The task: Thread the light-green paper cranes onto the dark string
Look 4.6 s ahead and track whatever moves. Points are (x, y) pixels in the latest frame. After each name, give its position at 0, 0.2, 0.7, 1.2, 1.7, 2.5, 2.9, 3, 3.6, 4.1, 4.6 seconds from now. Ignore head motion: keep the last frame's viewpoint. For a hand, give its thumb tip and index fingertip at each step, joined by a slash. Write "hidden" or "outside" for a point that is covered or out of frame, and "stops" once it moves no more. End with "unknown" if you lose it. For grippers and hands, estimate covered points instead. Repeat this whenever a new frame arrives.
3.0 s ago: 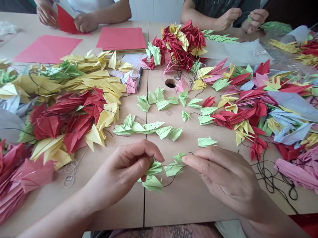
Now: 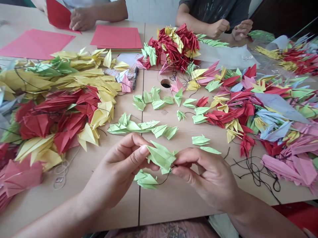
light-green paper crane: (161, 157) (162, 163) (157, 161) (160, 167) (163, 164) (162, 160) (161, 160) (162, 161) (161, 162) (157, 172) (158, 178)
dark string with threaded green cranes: (146, 180) (146, 180) (146, 180) (146, 180) (146, 180) (146, 180) (146, 180) (146, 180) (146, 180) (149, 177) (128, 175)
thin metal needle: (163, 157) (142, 158) (140, 153) (142, 159) (145, 161) (148, 152) (149, 147) (149, 146) (150, 149) (146, 163) hidden
left hand: (151, 147)/(151, 153) (158, 163)/(158, 151) (159, 167)/(163, 153) (164, 175)/(165, 157) (168, 177)/(160, 140) (168, 170)/(166, 150) (167, 163)/(164, 149) (167, 163)/(166, 150) (167, 167)/(168, 151) (176, 180)/(175, 164) (173, 185)/(174, 177)
right hand: (172, 171)/(173, 164) (175, 166)/(176, 172) (173, 170)/(171, 176) (176, 171)/(182, 178) (178, 172)/(185, 173) (179, 166)/(181, 175) (173, 168)/(179, 165) (173, 169)/(179, 163) (172, 171)/(174, 166) (173, 161)/(166, 155) (170, 175)/(172, 179)

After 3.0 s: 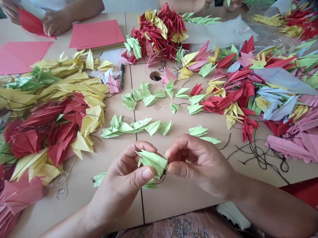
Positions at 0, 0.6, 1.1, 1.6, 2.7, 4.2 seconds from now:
light-green paper crane: (154, 162) (153, 162) (152, 174) (155, 179) (153, 166) (159, 197)
dark string with threaded green cranes: (149, 186) (149, 186) (138, 181) (115, 180) (137, 178) (143, 181)
thin metal needle: (135, 150) (137, 152) (138, 166) hidden (203, 129) (226, 180)
left hand: (154, 167)/(154, 151) (156, 169)/(157, 152) (170, 180)/(170, 162) (170, 184)/(170, 176) (159, 170)/(167, 155) (146, 195)/(152, 176)
right hand: (164, 171)/(170, 163) (163, 173)/(165, 167) (164, 162)/(156, 156) (162, 177)/(163, 182) (205, 119)/(205, 124) (215, 172)/(209, 173)

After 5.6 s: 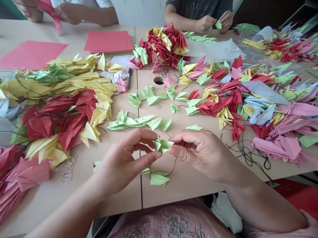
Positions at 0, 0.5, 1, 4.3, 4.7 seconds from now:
light-green paper crane: (163, 145) (158, 145) (159, 144) hidden (147, 132)
left hand: (160, 153)/(158, 142) (153, 142)/(151, 140) (155, 145)/(149, 140) unknown
right hand: (167, 148)/(169, 154) (164, 143)/(165, 152) (165, 140)/(164, 150) (229, 206)/(230, 210) (228, 226)/outside

